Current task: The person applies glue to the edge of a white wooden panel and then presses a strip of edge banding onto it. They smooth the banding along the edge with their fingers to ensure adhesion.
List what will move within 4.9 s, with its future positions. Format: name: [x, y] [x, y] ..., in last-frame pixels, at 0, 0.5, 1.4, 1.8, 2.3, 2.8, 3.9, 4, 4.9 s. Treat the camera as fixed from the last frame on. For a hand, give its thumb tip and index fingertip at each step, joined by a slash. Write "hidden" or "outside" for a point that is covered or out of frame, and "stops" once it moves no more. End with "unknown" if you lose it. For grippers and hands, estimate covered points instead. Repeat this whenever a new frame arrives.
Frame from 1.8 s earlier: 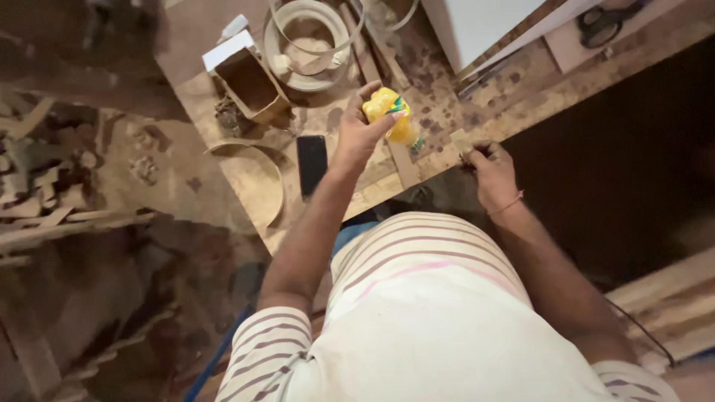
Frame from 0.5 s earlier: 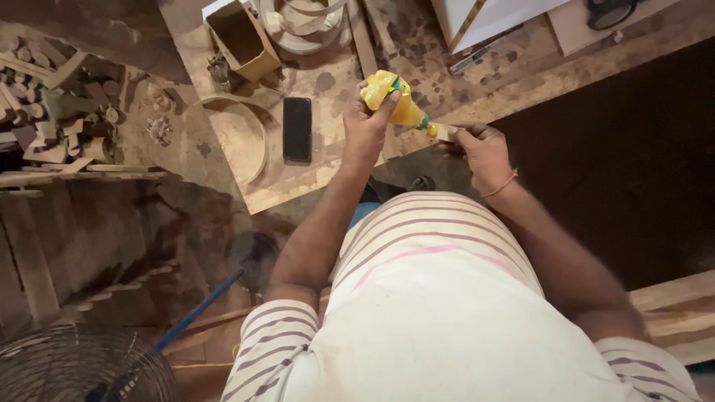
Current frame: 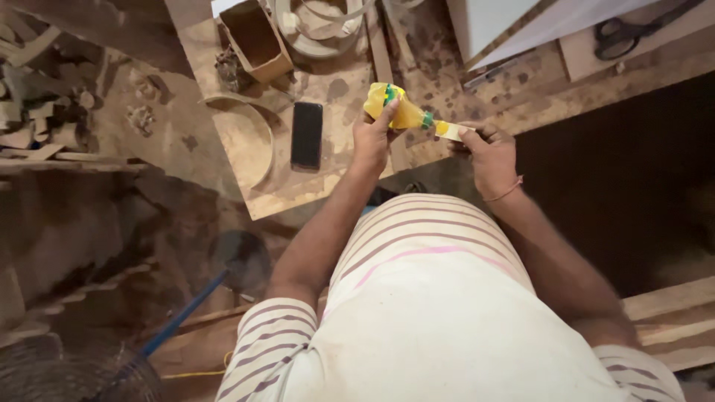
yellow glue bottle with green cap: [397, 108] [414, 109] [405, 117] [394, 115] [378, 128] [378, 127] [376, 131] stops
small flat glue spreader: [451, 131] [440, 123] [468, 92] [451, 52] [432, 21] [427, 27] hidden hidden [439, 19]
left hand: [393, 103]/[389, 96] [409, 102]/[419, 108] [397, 114]/[407, 118] [388, 115]/[399, 114] [373, 132]/[379, 127] [372, 130]/[377, 125] [370, 135]/[375, 131] stops
right hand: [464, 130]/[460, 126] [457, 125]/[452, 119] [469, 93]/[470, 79] [451, 49]/[446, 39] [439, 16]/[432, 16] [435, 26]/[435, 19] [457, 23]/[458, 11] [459, 30]/[457, 18] [440, 17]/[433, 18]

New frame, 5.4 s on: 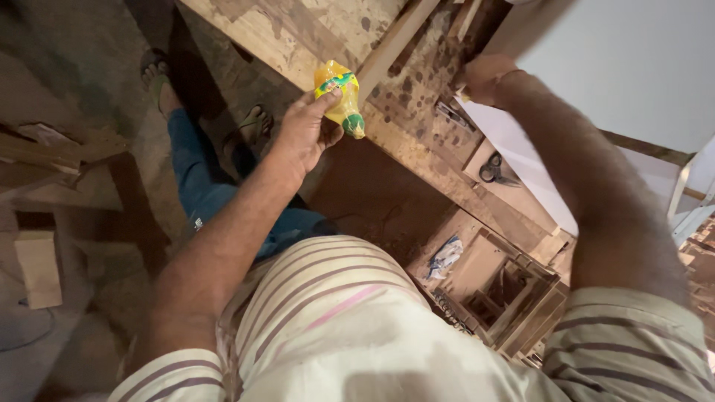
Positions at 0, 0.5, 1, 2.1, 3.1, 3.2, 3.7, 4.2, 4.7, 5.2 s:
small flat glue spreader: [459, 88] [465, 87] hidden [465, 92] [486, 104] [492, 106] [462, 90] [454, 90] [455, 91] [442, 100]
right hand: [471, 91]/[454, 86] [474, 89]/[461, 83] [492, 103]/[482, 98] [471, 93]/[457, 87] [498, 110]/[484, 107] [496, 111]/[488, 110] [470, 89]/[459, 81] [465, 89]/[450, 89] [468, 93]/[454, 84] [443, 103]/[445, 96]

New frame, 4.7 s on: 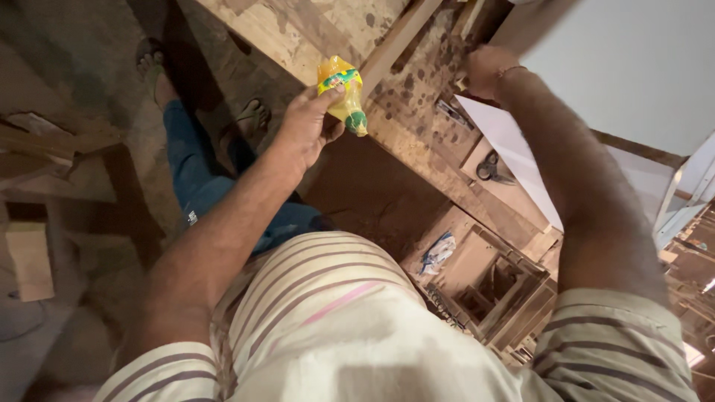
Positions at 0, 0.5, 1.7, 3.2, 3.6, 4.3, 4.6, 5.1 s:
yellow glue bottle with green cap: [342, 94] [344, 91] [357, 96] [409, 105] [407, 97] [494, 21] stops
small flat glue spreader: [461, 82] [447, 90] [458, 80] [475, 165] [517, 218] [536, 218] [519, 191] [494, 180]
left hand: [339, 89]/[340, 86] [340, 87]/[342, 85] [345, 90]/[347, 89] [361, 85]/[355, 84] [335, 20]/[340, 30] outside outside outside
right hand: [475, 84]/[461, 75] [449, 94]/[451, 86] [467, 78]/[469, 75] [477, 173]/[479, 160] [517, 231]/[525, 221] [528, 225]/[528, 226] [513, 205]/[512, 198] [493, 195]/[492, 188]

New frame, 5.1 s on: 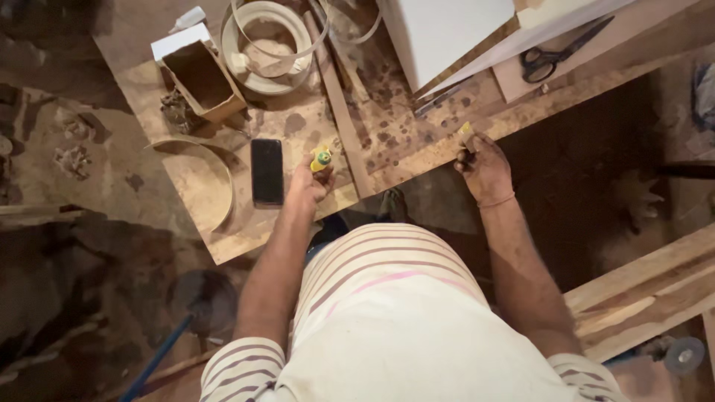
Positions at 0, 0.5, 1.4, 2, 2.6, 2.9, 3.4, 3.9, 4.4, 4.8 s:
yellow glue bottle with green cap: [322, 163] [296, 164] stops
small flat glue spreader: [465, 133] [460, 137] [457, 116] [451, 127] [493, 105] [494, 101] [488, 105] [486, 102] [494, 105] [494, 105]
left hand: [309, 153]/[323, 158] [297, 169]/[315, 178] [295, 261]/[308, 254] [302, 260]/[305, 252] [310, 269]/[311, 270] [307, 277]/[312, 283] [312, 271]/[316, 285] [313, 277]/[319, 292] [308, 276]/[311, 283] [271, 310]/[268, 308]
right hand: [477, 138]/[473, 135] [468, 140]/[466, 139] [459, 119]/[454, 110] [457, 125]/[455, 117] [503, 100]/[501, 93] [508, 97]/[505, 90] [503, 95]/[508, 94] [514, 91]/[507, 93] [451, 141]/[451, 131] [452, 154]/[465, 154]

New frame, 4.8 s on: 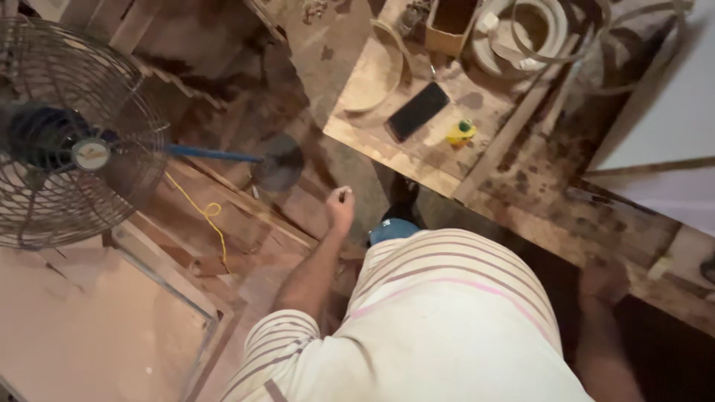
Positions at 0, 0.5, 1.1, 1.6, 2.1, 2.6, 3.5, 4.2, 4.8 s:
curved cream edge banding strip: [402, 65] [402, 65] [414, 49] [396, 51] [510, 24] [629, 242] outside outside [662, 314]
left hand: [351, 187]/[349, 185] [379, 78]/[376, 79] [414, 56]/[410, 55] [392, 44]/[390, 48] [458, 69]/[462, 65] [594, 226]/[611, 215] outside [701, 182]/outside [638, 215]/[668, 204]
right hand: [593, 243]/[602, 256] [546, 261]/[545, 271] [502, 272]/[500, 283] [507, 255]/[508, 264] [539, 202]/[547, 194] [639, 256]/[645, 241] [683, 300]/outside outside outside

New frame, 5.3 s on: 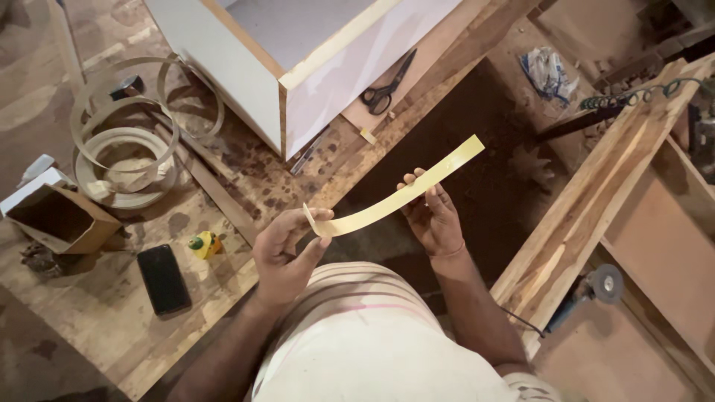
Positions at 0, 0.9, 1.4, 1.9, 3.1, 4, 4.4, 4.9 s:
curved cream edge banding strip: [391, 204] [342, 186] [334, 185] [305, 150] [326, 143] [327, 121] [327, 116] [324, 113]
left hand: [325, 238]/[316, 212] [324, 199]/[307, 179] [311, 175]/[301, 162] [310, 139]/[295, 117] [333, 131]/[319, 114] [325, 131]/[311, 114] [323, 131]/[308, 113] [324, 130]/[306, 109]
right hand: [432, 190]/[420, 173] [347, 200]/[355, 185] [324, 192]/[320, 182] [365, 203]/[371, 185] [374, 214]/[377, 204] [328, 116]/[342, 93] [329, 110]/[342, 93] [332, 106]/[339, 91]

